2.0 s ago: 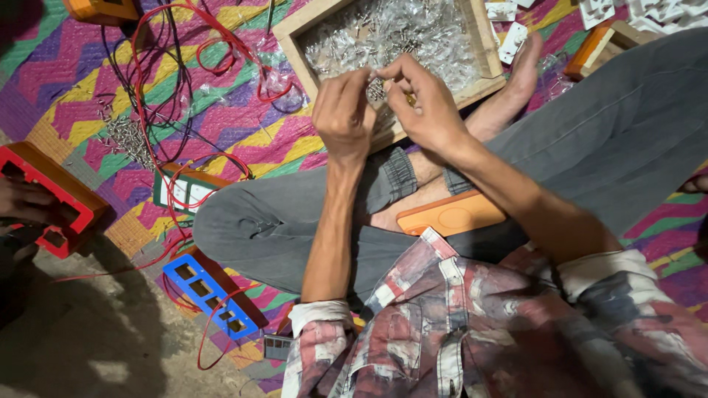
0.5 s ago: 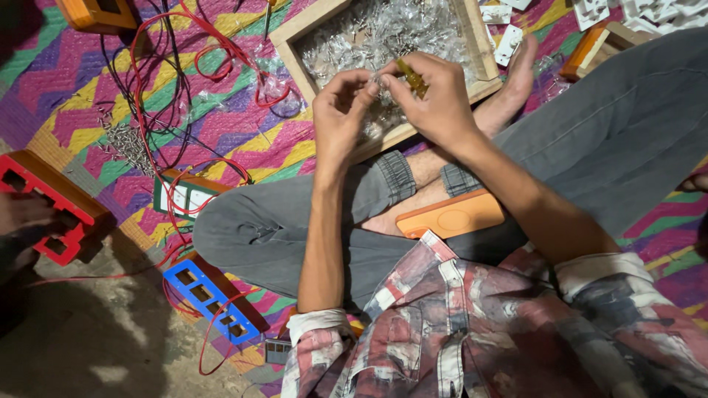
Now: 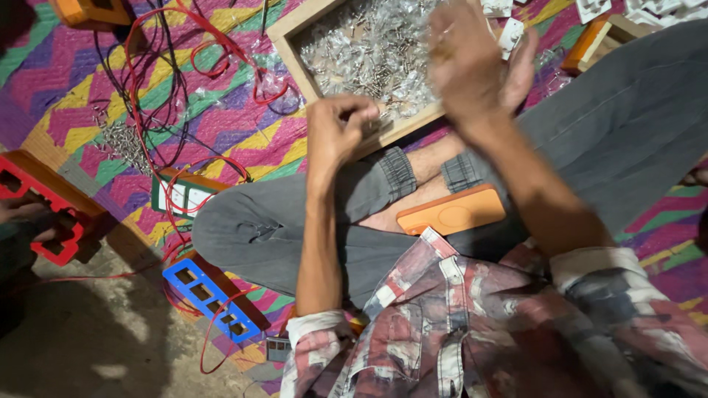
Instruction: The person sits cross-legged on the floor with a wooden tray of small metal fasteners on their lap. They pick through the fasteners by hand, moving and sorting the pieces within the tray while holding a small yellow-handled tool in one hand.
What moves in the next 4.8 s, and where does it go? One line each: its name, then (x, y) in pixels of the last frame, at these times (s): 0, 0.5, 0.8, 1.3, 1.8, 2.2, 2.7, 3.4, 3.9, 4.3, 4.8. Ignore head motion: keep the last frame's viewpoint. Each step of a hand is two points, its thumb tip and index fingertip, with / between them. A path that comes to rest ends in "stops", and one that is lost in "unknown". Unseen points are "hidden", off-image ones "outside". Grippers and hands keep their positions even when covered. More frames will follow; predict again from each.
small yellow-handled screwdriver: (442, 51) (437, 43) (433, 37) (416, 61) (419, 58) (420, 57) (411, 80) (416, 84) (413, 96) (416, 66) (425, 42)
small clear plastic screw packet: (378, 111) (367, 88) (363, 94) (341, 83) hidden hidden hidden hidden hidden hidden hidden
small clear plastic screw packet: hidden hidden hidden hidden hidden (392, 73) (369, 71) (371, 72) (376, 74) (378, 63) (371, 75)
left hand: (369, 109)/(374, 102) (363, 87)/(364, 72) (355, 93)/(353, 75) (331, 83)/(327, 69) (296, 68)/(270, 53) (391, 80)/(388, 74) (358, 71)/(359, 66) (368, 75)/(365, 68) (367, 84)/(367, 68) (373, 69)/(372, 62) (370, 79)/(372, 82)
right hand: (447, 39)/(447, 37) (519, 12)/(518, 6) (442, 44)/(424, 27) (419, 78)/(418, 60) (411, 73)/(420, 62) (400, 74)/(400, 60) (400, 89)/(383, 67) (393, 87)/(380, 77) (395, 83)/(386, 71) (395, 66)/(386, 63) (412, 49)/(411, 55)

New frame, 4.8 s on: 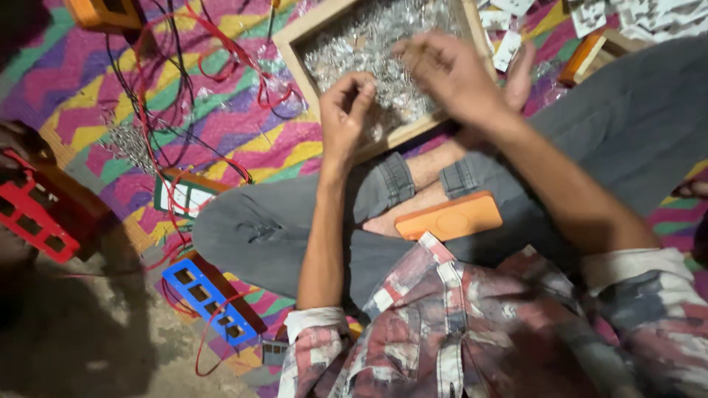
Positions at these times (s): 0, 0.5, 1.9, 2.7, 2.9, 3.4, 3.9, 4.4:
small yellow-handled screwdriver: (426, 52) (407, 76) hidden (411, 82) (410, 81) (405, 85) (444, 42) (420, 83)
small clear plastic screw packet: (373, 83) (382, 83) (388, 101) (380, 91) (379, 93) (376, 99) (273, 84) hidden
left hand: (372, 87)/(374, 90) (377, 84)/(377, 85) (384, 98)/(385, 97) (379, 94)/(373, 94) (373, 91)/(370, 90) (364, 94)/(348, 97) (277, 83)/(259, 90) (302, 81)/(287, 73)
right hand: (413, 59)/(413, 65) (389, 83)/(395, 78) (494, 4)/outside (388, 94)/(384, 91) (388, 92)/(382, 91) (384, 96)/(378, 99) (422, 49)/(413, 40) (422, 101)/(429, 89)

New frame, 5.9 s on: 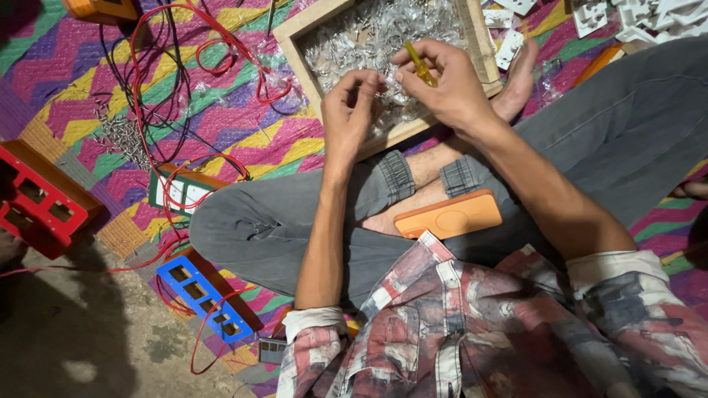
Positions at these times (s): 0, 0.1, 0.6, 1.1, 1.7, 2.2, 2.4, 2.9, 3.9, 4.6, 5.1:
small yellow-handled screwdriver: (418, 62) (417, 59) (393, 63) (391, 86) (407, 91) (456, 58) (474, 46) (407, 80) (405, 75) (370, 128) (414, 70)
small clear plastic screw packet: (391, 76) (392, 76) (369, 72) (365, 67) (368, 74) (379, 89) (358, 80) (377, 83) (381, 79) (351, 105) (370, 90)
left hand: (374, 79)/(380, 82) (388, 83)/(387, 79) (364, 77)/(361, 76) (356, 75)/(353, 71) (366, 74)/(361, 68) (374, 94)/(372, 81) (359, 85)/(358, 76) (374, 85)/(377, 87) (371, 84)/(370, 81) (346, 84)/(346, 78) (365, 89)/(361, 85)
right hand: (397, 75)/(396, 62) (398, 74)/(397, 59) (400, 67)/(385, 64) (391, 86)/(374, 56) (390, 91)/(373, 74) (420, 51)/(417, 27) (466, 9)/outside (384, 86)/(391, 77) (390, 79)/(394, 71) (370, 130)/(366, 116) (387, 79)/(381, 73)

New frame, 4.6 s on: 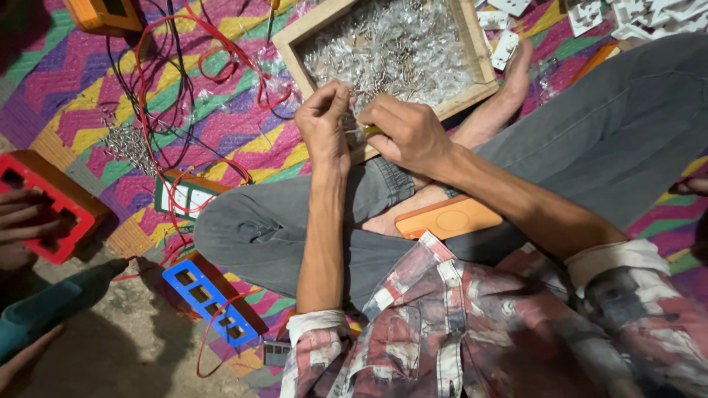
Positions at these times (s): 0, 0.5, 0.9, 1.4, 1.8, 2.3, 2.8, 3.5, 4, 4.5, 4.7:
small yellow-handled screwdriver: (370, 130) (411, 72) (405, 83) (406, 83) (463, 33) (455, 38) (454, 36) (427, 57) (411, 68) (407, 66) (395, 68)
small clear plastic screw packet: (351, 108) (369, 93) (371, 92) (373, 88) (344, 85) (326, 75) hidden hidden hidden hidden hidden
small clear plastic screw packet: hidden hidden hidden hidden hidden hidden hidden (397, 59) (381, 77) (374, 75) (366, 70)
left hand: (345, 88)/(345, 82) (365, 92)/(361, 89) (368, 91)/(360, 91) (369, 87)/(365, 94) (343, 79)/(344, 88) (327, 76)/(326, 88) (272, 83)/(220, 78) (357, 73)/(357, 62) (373, 80)/(372, 78) (364, 76)/(365, 70) (354, 75)/(353, 69)
right hand: (369, 133)/(365, 119) (385, 82)/(379, 76) (378, 93)/(379, 90) (382, 88)/(387, 85) (430, 34)/(434, 32) (419, 43)/(427, 18) (424, 37)/(425, 25) (403, 60)/(409, 63) (389, 78)/(390, 78) (387, 72)/(387, 77) (389, 78)/(387, 63)

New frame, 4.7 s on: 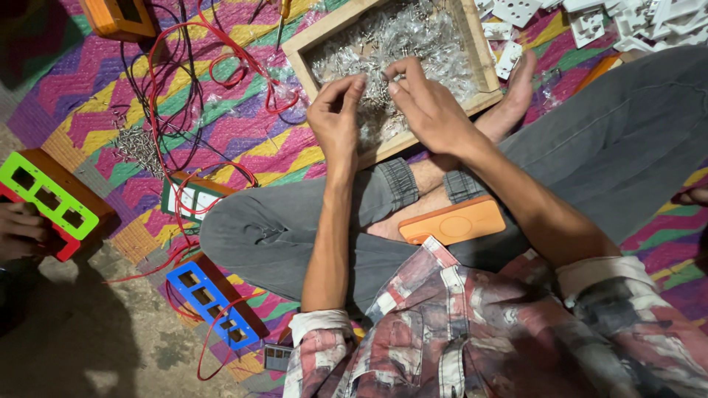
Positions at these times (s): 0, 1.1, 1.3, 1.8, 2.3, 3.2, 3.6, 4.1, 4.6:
small yellow-handled screwdriver: (400, 76) (409, 91) (411, 94) (445, 62) (436, 88) (461, 59) (450, 56) (452, 53) (431, 82)
small clear plastic screw packet: (372, 77) (386, 90) (392, 81) (382, 83) (401, 96) (379, 124) (385, 101) (343, 92) (396, 93)
left hand: (360, 82)/(359, 77) (374, 99)/(379, 81) (380, 86)/(384, 76) (378, 81)/(385, 83) (397, 99)/(400, 97) (376, 111)/(380, 113) (378, 98)/(380, 100) (336, 91)/(333, 88) (390, 97)/(388, 88)
right hand: (394, 85)/(393, 71) (391, 88)/(388, 86) (399, 84)/(400, 73) (428, 63)/(421, 51) (409, 96)/(415, 87) (444, 52)/(451, 52) (434, 62)/(436, 58) (433, 60)/(435, 56) (402, 90)/(410, 86)

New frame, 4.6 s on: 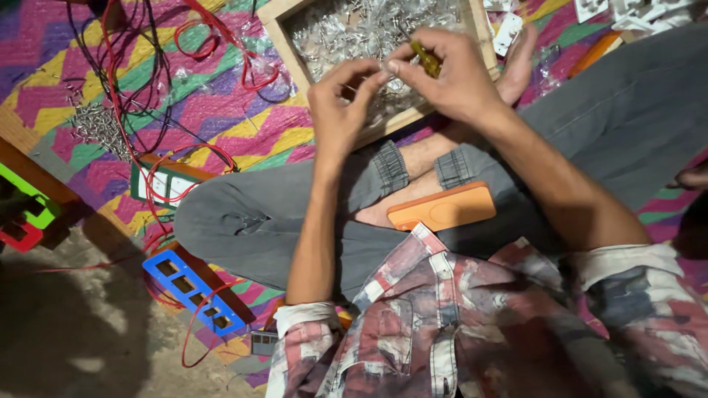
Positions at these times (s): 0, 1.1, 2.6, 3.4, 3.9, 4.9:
small yellow-handled screwdriver: (424, 56) (406, 75) (409, 56) (409, 71) (409, 80) (404, 57)
small clear plastic screw packet: (386, 69) (308, 49) hidden hidden hidden hidden
small clear plastic screw packet: hidden hidden (385, 62) (360, 59) (368, 64) (369, 68)
left hand: (379, 73)/(377, 62) (306, 52)/(296, 46) (378, 71)/(378, 60) (353, 66)/(353, 58) (361, 67)/(361, 57) (363, 68)/(356, 62)
right hand: (393, 66)/(401, 61) (411, 92)/(416, 84) (391, 65)/(399, 57) (389, 77)/(375, 57) (390, 78)/(381, 66) (384, 62)/(375, 53)

